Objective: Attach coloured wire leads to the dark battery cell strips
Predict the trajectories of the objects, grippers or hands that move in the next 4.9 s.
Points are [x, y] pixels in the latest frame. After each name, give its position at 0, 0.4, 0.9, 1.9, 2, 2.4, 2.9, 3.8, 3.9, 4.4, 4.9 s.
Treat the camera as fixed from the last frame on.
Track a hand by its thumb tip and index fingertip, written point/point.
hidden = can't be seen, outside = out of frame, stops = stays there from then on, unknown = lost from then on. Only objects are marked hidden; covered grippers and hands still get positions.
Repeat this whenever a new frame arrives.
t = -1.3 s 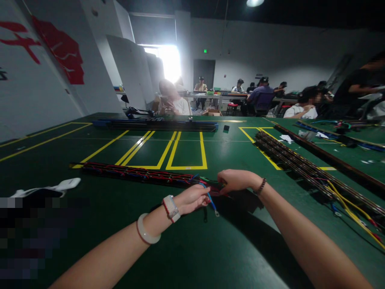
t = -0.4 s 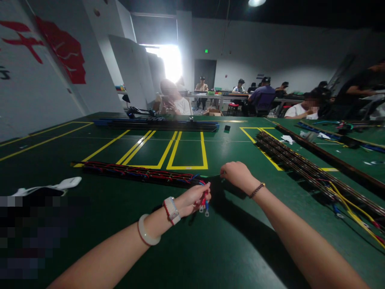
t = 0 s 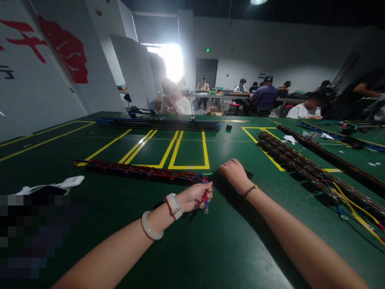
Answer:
red wire lead: [205, 195] [213, 191] [215, 165] [206, 167] [206, 167] [206, 167] [207, 166] [214, 181] [215, 181] [218, 185] [219, 186]
blue wire lead: [207, 203] [212, 202] [212, 198] [210, 197] [207, 197] [192, 198] [206, 203] [212, 196] [214, 195] [218, 194] [215, 193]
left hand: [213, 184]/[210, 192] [211, 184]/[214, 190] [211, 185]/[212, 189] [211, 183]/[212, 188] [212, 182]/[212, 189] [210, 190]/[203, 198] [213, 186]/[209, 195] [214, 188]/[217, 192] [216, 188]/[219, 191] [218, 185]/[220, 188] [216, 183]/[218, 186]
right hand: [221, 172]/[223, 173] [222, 190]/[213, 180] [210, 164]/[211, 173] [219, 176]/[217, 173] [219, 177]/[216, 174] [219, 178]/[215, 175] [208, 169]/[206, 156] [225, 189]/[220, 176] [225, 189]/[222, 178] [224, 198]/[221, 184] [220, 186]/[220, 182]

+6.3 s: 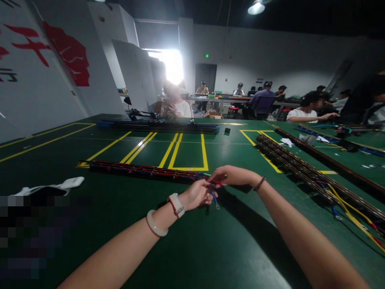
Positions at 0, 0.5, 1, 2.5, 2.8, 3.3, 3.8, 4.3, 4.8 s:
red wire lead: [215, 184] [198, 161] [199, 165] [216, 167] [217, 178] [217, 184] [211, 189] [204, 192] [211, 185]
blue wire lead: [215, 198] [213, 200] [213, 198] [205, 196] [207, 194] [212, 194] [211, 194] [205, 198] [212, 197]
green wire lead: [206, 176] [206, 176] [206, 176] [206, 176] [206, 176] [206, 176] [213, 179] [212, 171] [206, 175]
left hand: [210, 183]/[216, 189] [215, 185]/[215, 191] [212, 184]/[214, 188] [213, 189]/[208, 193] [212, 186]/[210, 192] [213, 184]/[215, 188] [220, 185]/[217, 191] [211, 182]/[209, 190] [211, 180]/[214, 189]
right hand: [217, 185]/[209, 183] [197, 164]/[201, 166] [199, 160]/[199, 163] [222, 159]/[220, 158] [227, 177]/[219, 163] [226, 191]/[221, 179] [220, 200]/[218, 184] [223, 170]/[221, 172] [220, 186]/[212, 180]

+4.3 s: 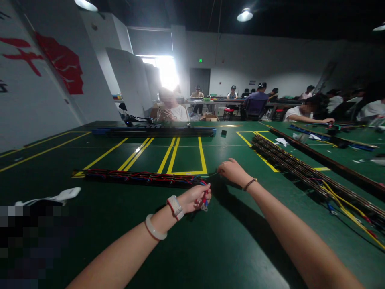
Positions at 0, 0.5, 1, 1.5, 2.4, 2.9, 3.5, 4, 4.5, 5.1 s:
red wire lead: [204, 195] [211, 188] [210, 169] [189, 165] [202, 169] [202, 169] [212, 181] [213, 185] [213, 189] [210, 192]
blue wire lead: [205, 201] [212, 200] [212, 200] [212, 200] [194, 202] [205, 204] [206, 200] [210, 198] stops
green wire lead: [211, 174] [205, 178] [205, 178] [207, 179] [209, 179] [209, 180] [209, 180] [209, 180] [209, 180] [212, 184]
left hand: [210, 185]/[209, 193] [210, 182]/[213, 192] [210, 186]/[211, 191] [211, 188]/[210, 190] [209, 190]/[206, 201] [211, 192]/[209, 196] [212, 192]/[210, 197] [212, 189]/[213, 194] [218, 189]/[215, 196] [215, 188]/[213, 194]
right hand: [221, 172]/[219, 174] [219, 188]/[211, 183] [208, 166]/[209, 171] [188, 168]/[191, 169] [218, 182]/[213, 179] [206, 183]/[203, 166] [220, 178]/[218, 168] [220, 188]/[221, 184] [217, 193]/[219, 189] [214, 193]/[220, 189]

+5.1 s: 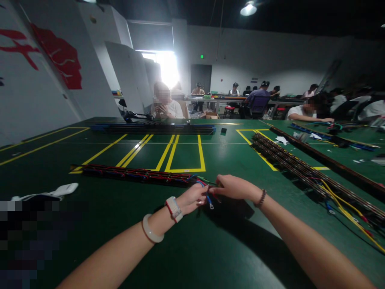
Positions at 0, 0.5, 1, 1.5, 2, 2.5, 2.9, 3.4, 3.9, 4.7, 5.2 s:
red wire lead: [208, 190] [205, 192] [209, 193] [213, 184] [190, 165] [202, 169] [202, 169] [202, 169] [213, 172] [212, 186] [209, 193]
blue wire lead: [209, 198] [203, 199] [209, 202] [210, 200] [210, 201] [209, 196] [191, 196] [203, 199] [207, 196] [212, 194] [211, 195]
green wire lead: [209, 182] [212, 174] [209, 176] [207, 178] [207, 177] [207, 176] [209, 175] [207, 176] stops
right hand: [212, 191]/[218, 187] [220, 173]/[220, 175] [222, 176]/[218, 176] [216, 184]/[213, 185] [190, 166]/[192, 168] [212, 178]/[210, 172] [219, 178]/[214, 174] [204, 172]/[202, 159] [220, 165]/[216, 161] [219, 194]/[214, 182] [213, 187]/[211, 181]

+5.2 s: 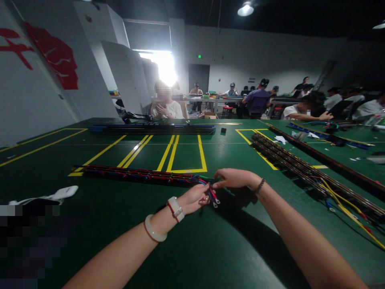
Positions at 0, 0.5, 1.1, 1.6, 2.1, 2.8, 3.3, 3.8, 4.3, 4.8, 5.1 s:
red wire lead: [211, 193] [204, 193] [210, 189] [211, 167] [190, 162] [202, 166] [202, 166] [214, 168] [212, 181] [212, 184] [210, 187]
blue wire lead: [214, 196] [206, 199] [211, 197] [213, 195] [211, 193] [194, 191] [204, 199] [204, 197] [208, 195] [208, 189] [214, 198]
left hand: [212, 185]/[213, 190] [209, 182]/[207, 190] [209, 183]/[210, 188] [208, 183]/[210, 187] [209, 185]/[210, 187] [205, 189]/[201, 197] [210, 185]/[207, 193] [210, 186]/[208, 192] [209, 185]/[211, 188] [213, 186]/[216, 186] [215, 186]/[216, 191]
right hand: [215, 188]/[214, 181] [219, 170]/[214, 173] [216, 191]/[207, 185] [209, 160]/[209, 167] [185, 165]/[189, 163] [219, 176]/[214, 171] [213, 170]/[207, 162] [217, 159]/[216, 154] [219, 185]/[215, 172] [218, 192]/[216, 181] [217, 198]/[215, 184]

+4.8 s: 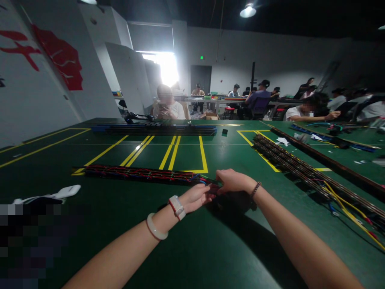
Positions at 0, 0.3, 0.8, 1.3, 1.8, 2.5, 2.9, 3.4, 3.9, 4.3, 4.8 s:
red wire lead: [214, 185] [212, 189] [212, 195] [204, 195] [214, 188] [195, 163] [191, 165] [203, 167] stops
blue wire lead: [209, 191] [215, 200] [214, 198] [207, 201] [212, 198] [214, 196] [213, 197] [206, 194] [205, 197] stops
left hand: [214, 187]/[217, 188] [216, 188]/[217, 193] [211, 185]/[213, 191] [210, 184]/[212, 190] [210, 185]/[211, 188] [209, 186]/[209, 187] [210, 185]/[210, 187] [210, 185]/[211, 190] [207, 187]/[205, 194] [198, 197]/[205, 192] [199, 198]/[202, 196]
right hand: [219, 194]/[218, 183] [218, 200]/[216, 186] [219, 184]/[216, 183] [218, 171]/[217, 174] [218, 185]/[211, 178] [192, 161]/[195, 163] [186, 165]/[190, 165] [216, 180]/[211, 174] [216, 179]/[211, 174] [217, 179]/[212, 173] [202, 179]/[200, 164]

